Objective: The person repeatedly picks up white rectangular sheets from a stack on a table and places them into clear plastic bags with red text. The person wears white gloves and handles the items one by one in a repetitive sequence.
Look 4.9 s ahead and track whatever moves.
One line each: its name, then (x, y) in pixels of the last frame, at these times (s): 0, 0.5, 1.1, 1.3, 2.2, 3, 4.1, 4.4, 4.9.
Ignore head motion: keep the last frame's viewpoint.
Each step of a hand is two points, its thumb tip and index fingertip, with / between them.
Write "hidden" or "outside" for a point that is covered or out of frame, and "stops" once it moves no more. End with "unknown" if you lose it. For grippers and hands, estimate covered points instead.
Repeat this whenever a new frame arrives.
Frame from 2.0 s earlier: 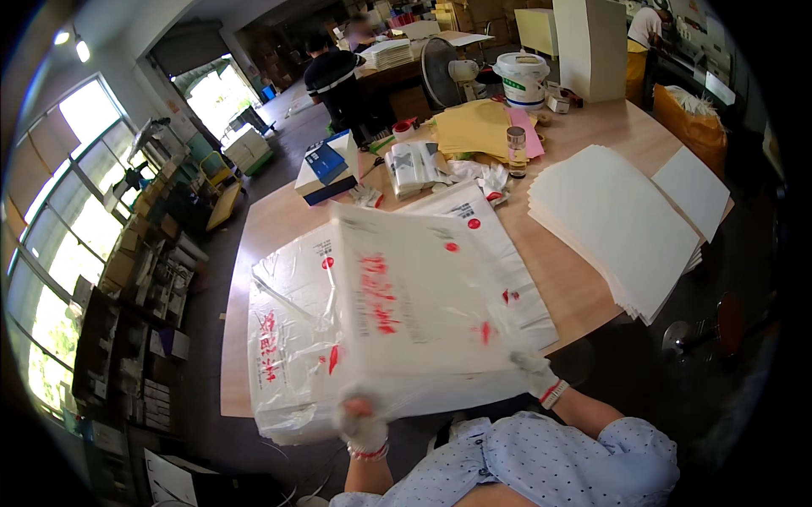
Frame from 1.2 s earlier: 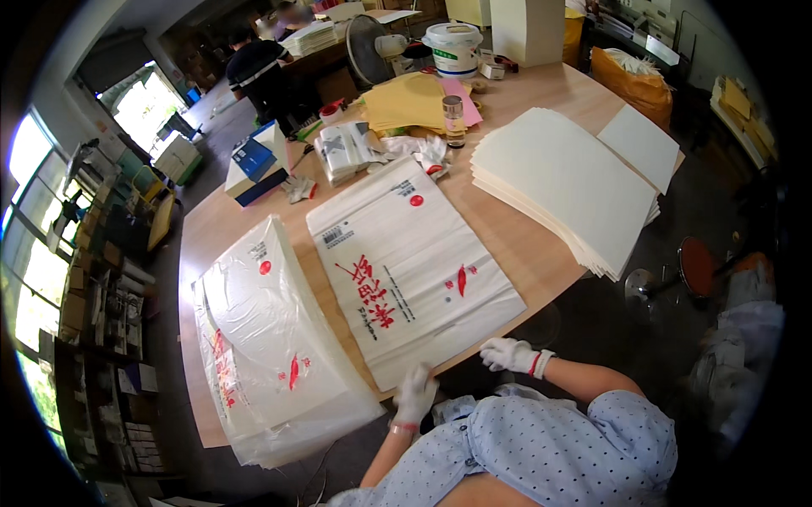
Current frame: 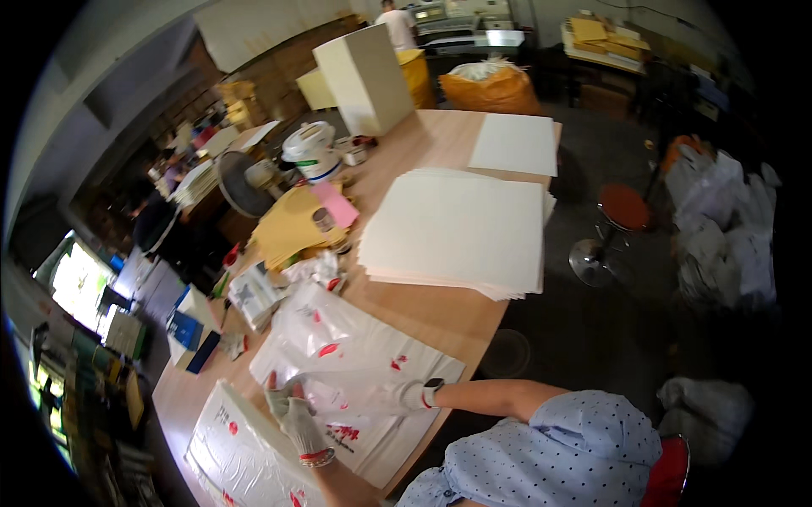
clear plastic bag with red text: (349, 368) (359, 376) (350, 380) (350, 380) (350, 380) (351, 361) (403, 405) (387, 405) (249, 478)
white rectangular sheet: (459, 231) (458, 232) (455, 225) (451, 226) (468, 296) (414, 366) (406, 409) (387, 405) (249, 477)
left hand: (302, 385)/(283, 371) (343, 415)/(329, 401) (505, 372)/(506, 365) (495, 378)/(497, 372) (498, 386)/(486, 364) (410, 365)/(401, 349) (437, 501)/(432, 502) (411, 506)/(410, 506) outside
right hand: (386, 408)/(378, 406) (529, 292)/(514, 257) (516, 273)/(509, 256) (514, 271)/(510, 259) (500, 345)/(494, 339) (446, 377)/(436, 363) (513, 398)/(502, 384) (507, 389)/(502, 390) (354, 482)/(352, 487)

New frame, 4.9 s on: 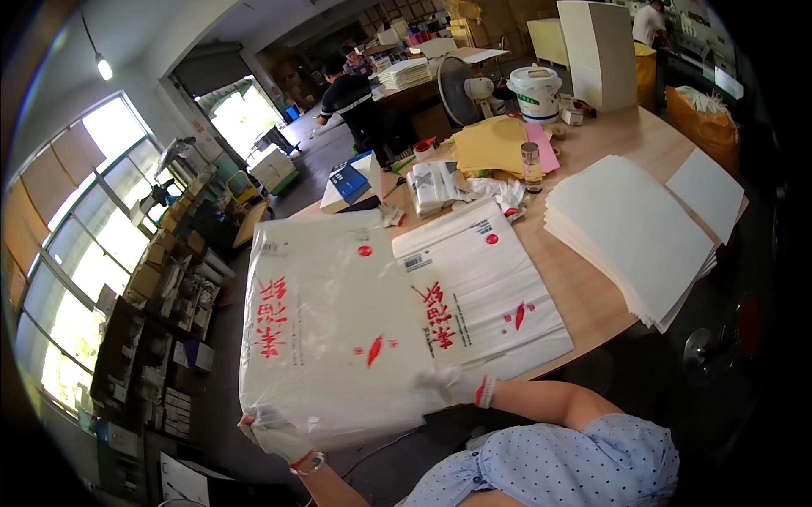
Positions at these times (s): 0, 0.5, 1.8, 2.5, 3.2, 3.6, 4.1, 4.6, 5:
clear plastic bag with red text: (332, 323) (331, 339) stops
clear plastic bag with red text: (482, 289) (482, 289) (490, 286) (473, 287) (473, 287) (473, 287) (470, 294) (474, 266) (486, 273)
white rectangular sheet: (634, 234) (634, 234) (634, 234) (635, 227) (593, 325) (601, 302) (542, 327) (523, 324) (517, 343)
left hand: (251, 426)/(249, 418) (451, 432)/(450, 428) (454, 288)/(444, 268) (592, 356)/(596, 354) (534, 358)/(541, 351) (511, 327)/(495, 292) (483, 250)/(488, 243) (522, 333)/(522, 316) (448, 356)/(445, 340)
right hand: (420, 380)/(412, 384) (503, 401)/(503, 402) (514, 355)/(506, 347) (657, 294)/(655, 292) (643, 349)/(634, 348) (605, 344)/(608, 336) (592, 388)/(591, 385) (559, 274)/(555, 261) (577, 317)/(573, 285)

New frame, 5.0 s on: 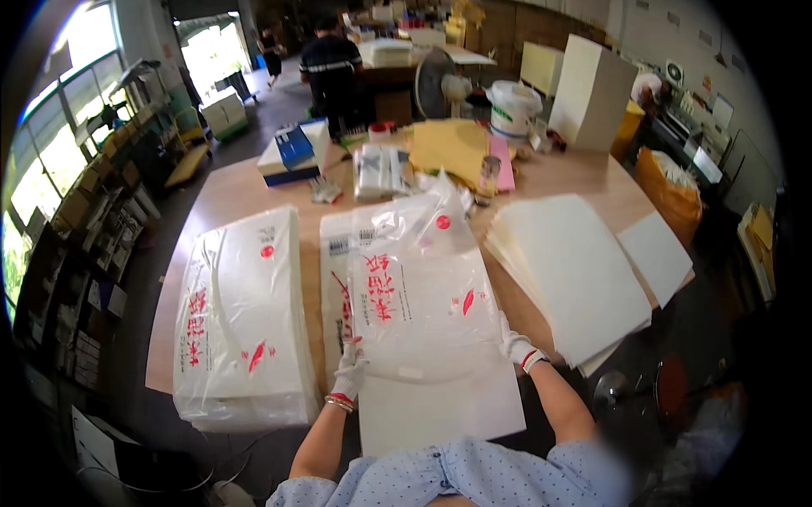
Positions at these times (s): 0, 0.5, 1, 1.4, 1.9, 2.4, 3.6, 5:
clear plastic bag with red text: (419, 279) (418, 338) (412, 347) (384, 348) (252, 321) (242, 313) stops
white rectangular sheet: (434, 355) (425, 359) (412, 347) (381, 345) (250, 318) hidden hidden hidden
clear plastic bag with red text: hidden hidden hidden hidden (402, 301) (396, 302) (435, 327) (436, 333)
white rectangular sheet: (577, 273) (577, 273) (577, 273) (577, 273) (577, 273) (577, 273) (577, 273) (535, 356)
left hand: (361, 354)/(360, 338) (343, 428)/(343, 406) (339, 439)/(340, 438) (287, 402)/(293, 393) (182, 407)/(186, 400) (407, 367)/(399, 361) (382, 319)/(381, 290) (496, 405)/(507, 379)
right hand: (501, 342)/(503, 309) (505, 405)/(513, 373) (502, 427)/(504, 407) (453, 389)/(447, 383) (309, 414)/(308, 415) (461, 400)/(455, 396) (511, 369)/(511, 360) (549, 388)/(548, 377)

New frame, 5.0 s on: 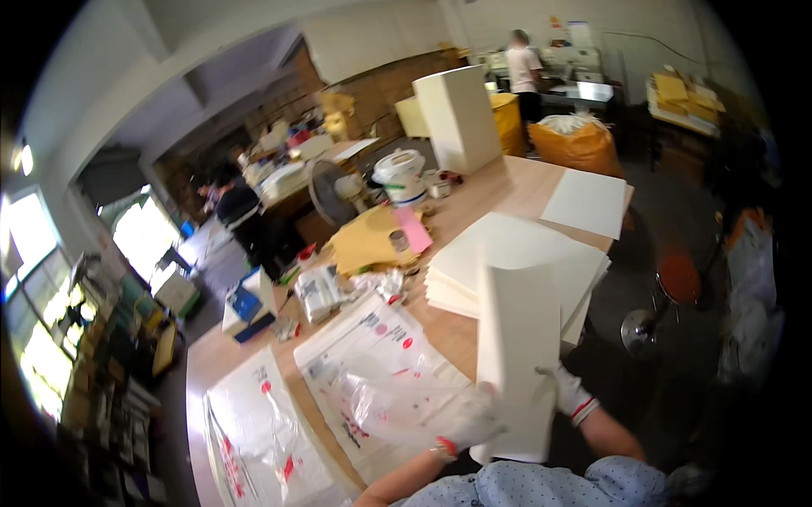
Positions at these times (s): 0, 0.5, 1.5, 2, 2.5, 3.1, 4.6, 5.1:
clear plastic bag with red text: (400, 393) (383, 397) (367, 350) (373, 350) (324, 311) (307, 327) (577, 383) hidden
white rectangular sheet: (518, 361) (509, 330) (442, 403) (443, 411) (412, 398) (435, 408) (425, 389) (425, 389)
left hand: (500, 419)/(497, 394) (367, 387)/(367, 370) (402, 392)/(386, 377) (382, 347)/(372, 335) (249, 310)/(243, 297) (371, 382)/(378, 363) (545, 412)/(546, 386) (413, 441)/(411, 435)
right hand: (546, 376)/(540, 369) (545, 406)/(541, 394) (448, 346)/(451, 343) (457, 373)/(455, 353) (457, 384)/(454, 366) (430, 351)/(434, 331) (550, 413)/(554, 408) (519, 414)/(521, 417)

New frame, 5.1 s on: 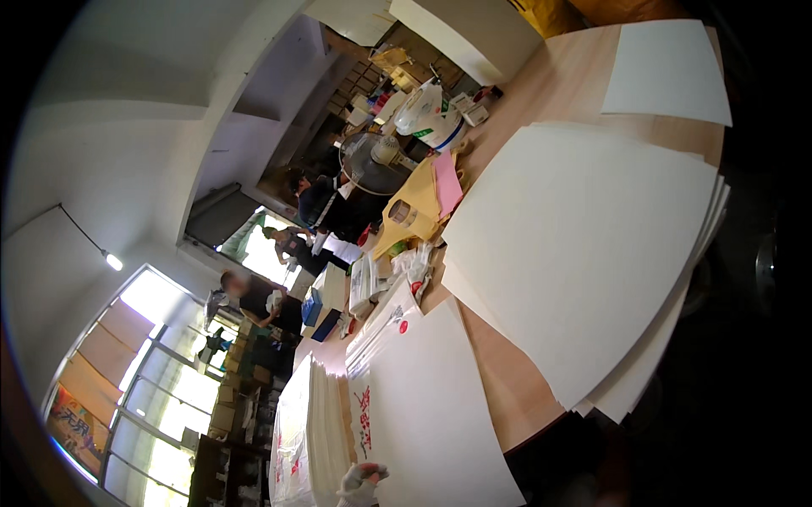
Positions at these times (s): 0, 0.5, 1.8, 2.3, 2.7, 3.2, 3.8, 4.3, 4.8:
white rectangular sheet: (431, 412) (431, 412) (431, 412) (429, 420) (432, 430) (426, 412) (438, 415) (422, 391) (387, 405)
clear plastic bag with red text: (374, 368) (374, 368) (374, 368) (374, 368) (374, 368) (374, 368) (374, 368) (402, 393) (399, 382)
left hand: (379, 473)/(381, 466) (372, 486)/(372, 481) outside (401, 500)/(400, 500) (394, 506)/(410, 490) (423, 499)/(420, 471) outside/(446, 470) (428, 452)/(425, 448) (435, 409)/(447, 406)
right hand: (609, 415)/(613, 417) (619, 406)/(625, 408) (639, 423)/(651, 423) (528, 476)/(540, 465) (528, 472)/(553, 435) (460, 423)/(483, 425) (448, 444)/(481, 433) (444, 467)/(451, 462) (391, 448)/(400, 430)

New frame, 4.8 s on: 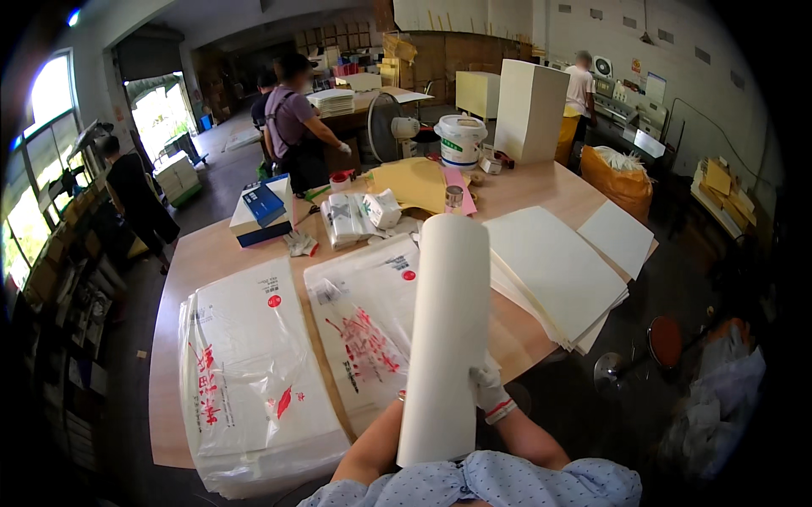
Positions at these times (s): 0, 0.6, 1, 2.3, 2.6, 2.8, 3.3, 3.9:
white rectangular sheet: (447, 336) (533, 323) (489, 356) (439, 379) (437, 374) (396, 361) (259, 365) hidden
clear plastic bag with red text: (370, 323) (438, 323) (462, 312) (443, 374) (441, 372) (400, 363) (259, 367) (262, 369)
left hand: (428, 355)/(436, 356) (418, 323)/(420, 319) (536, 345)/(541, 327) (409, 482)/(404, 471) (400, 455)/(404, 453) (358, 454)/(362, 459) (217, 472)/(217, 463) (436, 387)/(428, 386)
right hand: (482, 367)/(474, 356) (564, 384)/(562, 380) (521, 383)/(524, 376) (529, 410)/(522, 396) (525, 408)/(518, 405) (478, 399)/(466, 394) (361, 440)/(359, 446) (506, 402)/(502, 404)

